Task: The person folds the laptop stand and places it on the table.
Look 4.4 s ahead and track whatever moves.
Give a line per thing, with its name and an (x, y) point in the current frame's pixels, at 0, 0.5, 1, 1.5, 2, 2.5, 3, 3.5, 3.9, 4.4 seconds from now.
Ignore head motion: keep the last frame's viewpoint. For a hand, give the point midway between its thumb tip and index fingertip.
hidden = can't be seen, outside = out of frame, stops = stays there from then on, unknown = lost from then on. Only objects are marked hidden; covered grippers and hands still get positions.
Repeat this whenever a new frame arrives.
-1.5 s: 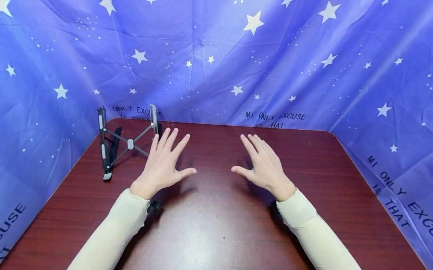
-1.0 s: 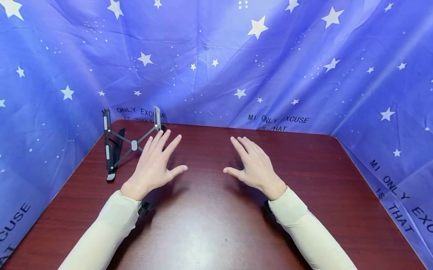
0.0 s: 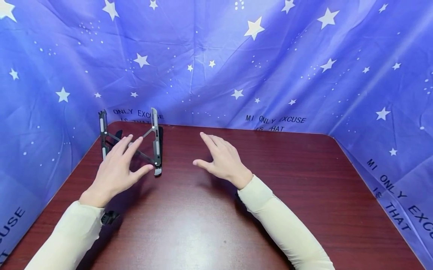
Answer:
black and gray folding laptop stand: (131, 146) (131, 146) (131, 146) (131, 146) (131, 147) (130, 147) (131, 147) (133, 147) (136, 148) (142, 149)
left hand: (148, 154) (132, 150) (118, 146) (108, 140) (103, 141) (104, 143) (104, 143) (106, 144) (109, 145) (115, 145)
right hand: (200, 148) (187, 144) (175, 141) (164, 137) (157, 135) (159, 134) (159, 134) (161, 135) (165, 136) (170, 136)

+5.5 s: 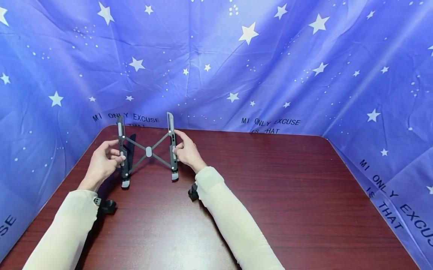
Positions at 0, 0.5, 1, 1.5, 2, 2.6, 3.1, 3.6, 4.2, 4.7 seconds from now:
black and gray folding laptop stand: (149, 151) (154, 151) (157, 152) (160, 151) (163, 152) (167, 152) (174, 152) (179, 152) (186, 152) (191, 153)
left hand: (122, 150) (128, 150) (131, 149) (134, 149) (137, 149) (142, 149) (149, 149) (155, 148) (162, 147) (167, 148)
right hand: (176, 141) (182, 140) (184, 141) (187, 141) (190, 141) (194, 142) (201, 142) (206, 142) (213, 143) (218, 143)

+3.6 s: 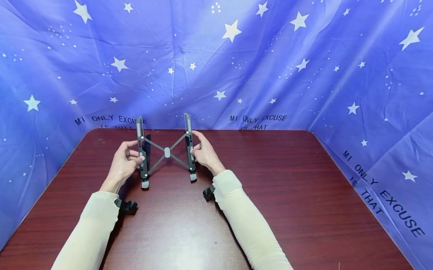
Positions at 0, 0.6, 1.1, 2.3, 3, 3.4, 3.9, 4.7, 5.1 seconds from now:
black and gray folding laptop stand: (167, 152) (174, 153) (179, 153) (193, 153) (198, 154) stops
left hand: (142, 150) (150, 149) (155, 149) (170, 149) (176, 149) (178, 149) stops
right hand: (195, 142) (201, 142) (207, 142) (221, 144) (226, 145) stops

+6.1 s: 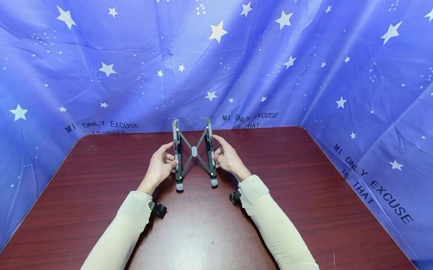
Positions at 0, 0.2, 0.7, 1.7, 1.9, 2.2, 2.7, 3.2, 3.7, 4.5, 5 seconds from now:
left hand: (178, 152) (180, 152) (183, 152) (190, 153) (191, 153) (193, 153) stops
right hand: (217, 146) (217, 147) (215, 147) (212, 148) (212, 148) (210, 149) (209, 149) stops

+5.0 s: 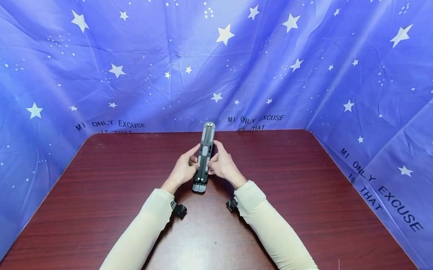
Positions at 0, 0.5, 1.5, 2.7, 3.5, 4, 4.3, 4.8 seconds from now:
left hand: (201, 155) (198, 166) (198, 185) (197, 183) (194, 178) (193, 176) (192, 176) (196, 179)
right hand: (213, 152) (217, 142) (214, 132) (216, 134) (223, 136) (226, 138) (225, 137) (227, 133)

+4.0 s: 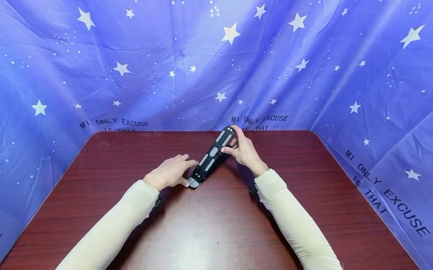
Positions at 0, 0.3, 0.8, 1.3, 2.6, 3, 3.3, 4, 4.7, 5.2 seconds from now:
left hand: (196, 176) (196, 176) (199, 179) (199, 179) (193, 172) (192, 170) (191, 167) (189, 166) (183, 169) (184, 167)
right hand: (230, 138) (229, 137) (231, 133) (232, 133) (237, 141) (237, 144) stops

